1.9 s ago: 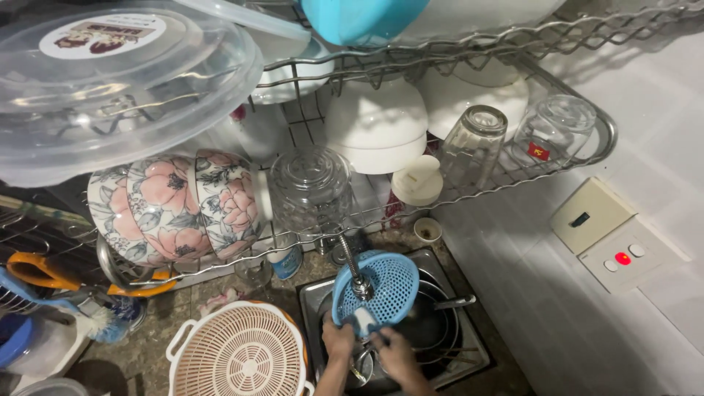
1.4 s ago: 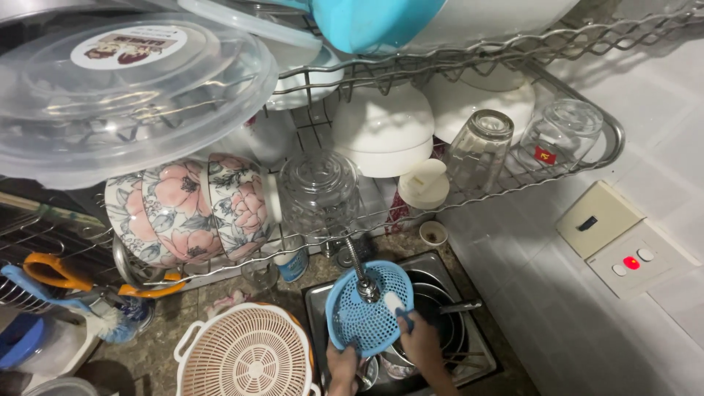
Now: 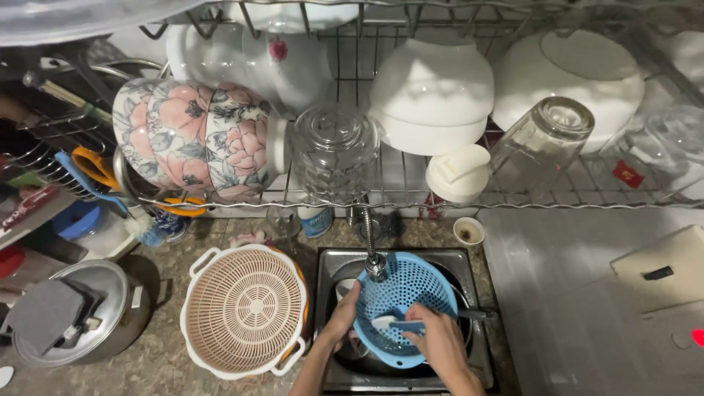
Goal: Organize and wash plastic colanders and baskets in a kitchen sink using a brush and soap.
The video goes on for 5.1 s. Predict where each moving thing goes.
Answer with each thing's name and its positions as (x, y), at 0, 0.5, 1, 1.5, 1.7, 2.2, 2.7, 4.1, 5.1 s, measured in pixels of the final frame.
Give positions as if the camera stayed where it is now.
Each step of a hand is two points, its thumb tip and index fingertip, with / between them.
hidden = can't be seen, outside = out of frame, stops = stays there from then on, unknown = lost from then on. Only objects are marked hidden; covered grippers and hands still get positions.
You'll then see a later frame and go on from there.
blue plastic colander: (405, 308) (411, 303) (422, 294) (429, 310) (423, 304) (423, 305) (430, 313) (407, 332) (406, 332)
blue and white scrub brush: (397, 324) (384, 294) (385, 302) (412, 275) (395, 291) (397, 285) (429, 273) (408, 287) (390, 300)
left hand: (356, 284)/(375, 299) (359, 287)/(372, 290) (367, 287)/(382, 290) (382, 299)/(383, 292) (374, 299)/(379, 295) (375, 301)/(377, 297) (387, 313)/(382, 303) (375, 351)/(365, 314) (372, 348)/(364, 309)
right hand: (404, 334)/(409, 314) (383, 305)/(386, 284) (389, 311)/(384, 291) (411, 283)/(415, 266) (397, 298)/(399, 280) (399, 294)/(401, 274) (425, 281)/(431, 270) (409, 301)/(406, 301) (398, 311)/(396, 304)

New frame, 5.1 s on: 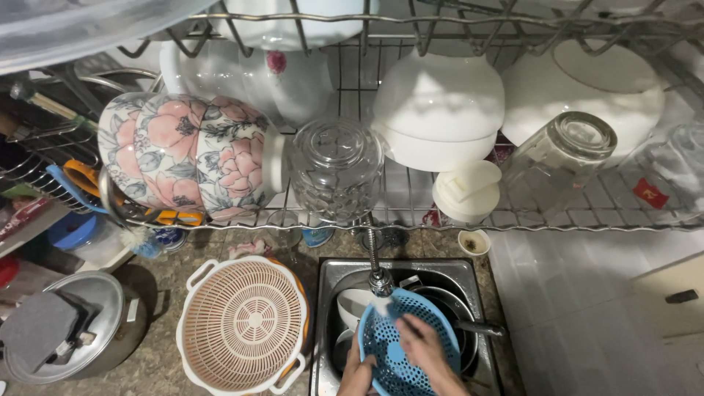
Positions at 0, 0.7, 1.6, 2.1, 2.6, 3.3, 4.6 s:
blue plastic colander: (408, 345) (410, 341) (416, 343) (417, 311) (414, 279) (370, 272) (343, 306)
blue and white scrub brush: (393, 312) (400, 304) (421, 295) (434, 294) (473, 286) (446, 277) (398, 312)
left hand: (373, 362)/(365, 320) (369, 330)/(374, 308) (380, 328)/(384, 305) (402, 326)/(371, 292) (379, 290)/(372, 288) (364, 297)/(355, 290) (313, 319)/(293, 306)
right hand: (401, 325)/(398, 317) (408, 314)/(401, 314) (431, 308)/(420, 312) (441, 305)/(433, 321) (447, 307)/(459, 292) (432, 292)/(433, 289) (403, 312)/(393, 300)

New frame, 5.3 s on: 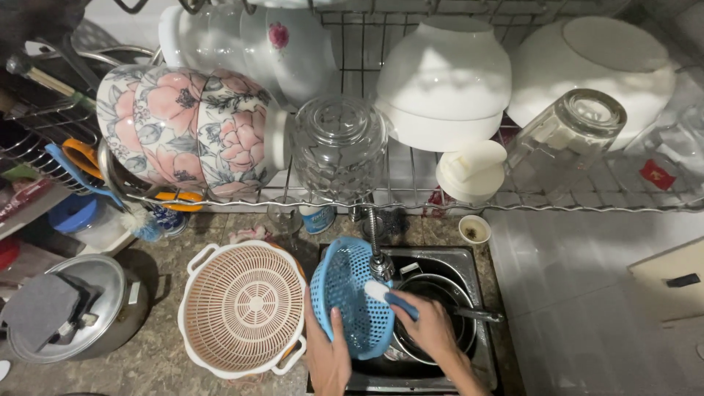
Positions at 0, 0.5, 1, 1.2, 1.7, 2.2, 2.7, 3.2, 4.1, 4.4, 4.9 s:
blue plastic colander: (352, 298) (347, 297) (345, 295) (347, 297) (342, 298) (345, 294) (347, 288) (369, 313) (356, 329) (324, 311) (332, 313)
blue and white scrub brush: (389, 298) (392, 291) (383, 300) (383, 313) (390, 306) (385, 317) (390, 302) (443, 287) (383, 298) (376, 300) (395, 306)
white and beige two-handled colander stack: (244, 309) (244, 309) (244, 309) (244, 309) (244, 309) (244, 309) (244, 309) (244, 309) (244, 309) (201, 298) (175, 294)
left hand: (332, 308)/(304, 289) (332, 307)/(300, 283) (330, 302)/(301, 276) (332, 303)/(302, 276) (327, 302)/(296, 279) (331, 298)/(299, 275) (330, 296)/(298, 275) (343, 327)/(357, 329) (350, 365)/(353, 351) (310, 344)/(320, 336) (322, 345)/(328, 342)
right hand: (389, 315)/(387, 300) (396, 301)/(394, 285) (387, 309)/(383, 296) (381, 322)/(377, 310) (399, 314)/(401, 296) (393, 315)/(389, 301) (392, 314)/(390, 301) (441, 299)/(439, 302) (388, 310)/(386, 290) (380, 311)/(378, 294) (394, 315)/(396, 298)

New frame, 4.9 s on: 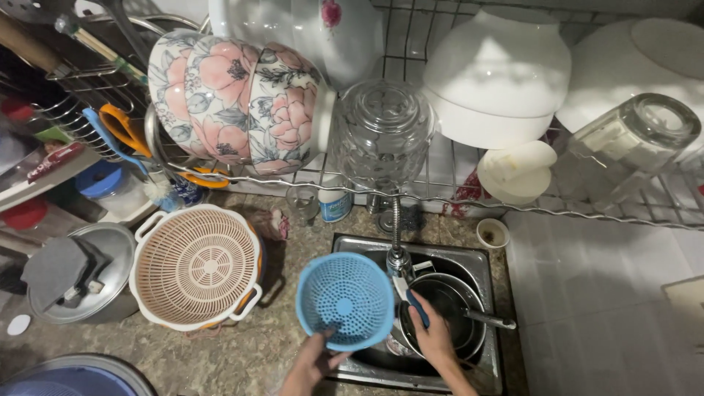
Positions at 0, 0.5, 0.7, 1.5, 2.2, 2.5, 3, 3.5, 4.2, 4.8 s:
blue plastic colander: (344, 300) (368, 299) (371, 304) (366, 317) (384, 308) (389, 307) (395, 330) (426, 318) (424, 269) (425, 280)
blue and white scrub brush: (410, 299) (410, 296) (410, 289) (420, 246) (423, 257) (424, 261) (426, 268) (407, 286) (484, 287) (484, 280)
left hand: (333, 331)/(338, 328) (365, 339)/(354, 319) (367, 345)/(350, 319) (356, 337)/(339, 328) (371, 328)/(359, 321) (376, 328)/(365, 322) (357, 330)/(356, 325) (382, 311)/(381, 301) (391, 277)/(392, 268) (376, 261)/(402, 275)
right hand: (409, 308)/(412, 292) (410, 305)/(413, 286) (409, 293)/(411, 275) (395, 261)/(404, 253) (392, 207)/(399, 196) (392, 210)/(398, 197) (432, 277)/(437, 270) (413, 290)/(419, 280) (466, 296)/(477, 294) (465, 297)/(474, 288)

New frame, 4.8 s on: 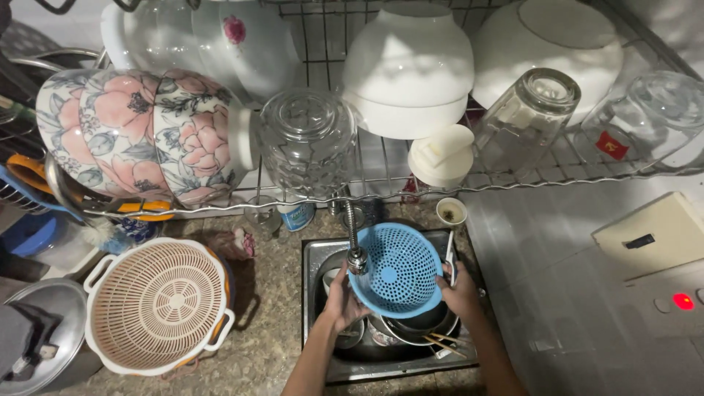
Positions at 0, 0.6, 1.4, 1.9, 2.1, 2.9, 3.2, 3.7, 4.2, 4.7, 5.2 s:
blue and white scrub brush: (451, 257) (425, 277) (370, 284) (361, 288) (373, 288) (366, 296) (364, 288) (364, 296) (363, 283) (366, 294) (365, 290)
left hand: (344, 262)/(372, 270) (352, 271)/(380, 275) (358, 265)/(376, 271) (344, 252)/(370, 266) (342, 252)/(369, 263) (351, 261)/(369, 269) (342, 256)/(366, 265) (347, 260)/(361, 261) (349, 267)/(374, 275) (346, 267)/(363, 273) (341, 259)/(360, 264)
right hand: (436, 277)/(443, 267) (425, 288)/(439, 291) (371, 292)/(371, 287) (362, 291)/(364, 280) (375, 294)/(375, 282) (374, 298)/(368, 287) stops

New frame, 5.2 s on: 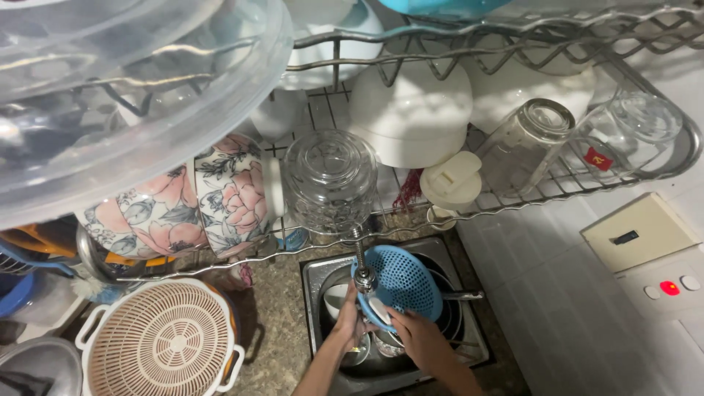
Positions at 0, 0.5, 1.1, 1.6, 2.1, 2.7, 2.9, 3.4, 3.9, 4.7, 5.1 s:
blue plastic colander: (398, 288) (407, 290) (396, 281) (406, 276) (405, 283) (397, 280) (406, 286) (403, 286) (404, 286) (395, 287) (394, 282)
blue and white scrub brush: (383, 312) (375, 305) (384, 315) (382, 300) (370, 300) (377, 305) (373, 302) (379, 310) (373, 304) (376, 314) (382, 314)
left hand: (352, 283)/(370, 285) (357, 287)/(381, 293) (347, 277)/(371, 283) (357, 267)/(379, 277) (354, 275)/(378, 283) (349, 277)/(372, 283) (358, 282)/(378, 289) (360, 283)/(369, 279) (355, 287)/(373, 288) (345, 284)/(372, 290) (343, 283)/(373, 289)
right hand: (393, 322)/(386, 307) (389, 317)/(381, 301) (395, 322)/(385, 308) (394, 312)/(385, 296) (382, 310)/(375, 296) (387, 313)/(381, 299) (382, 308)/(377, 294) (387, 321)/(382, 304) (383, 318)/(379, 301) (387, 324)/(378, 306) (390, 323)/(380, 306)

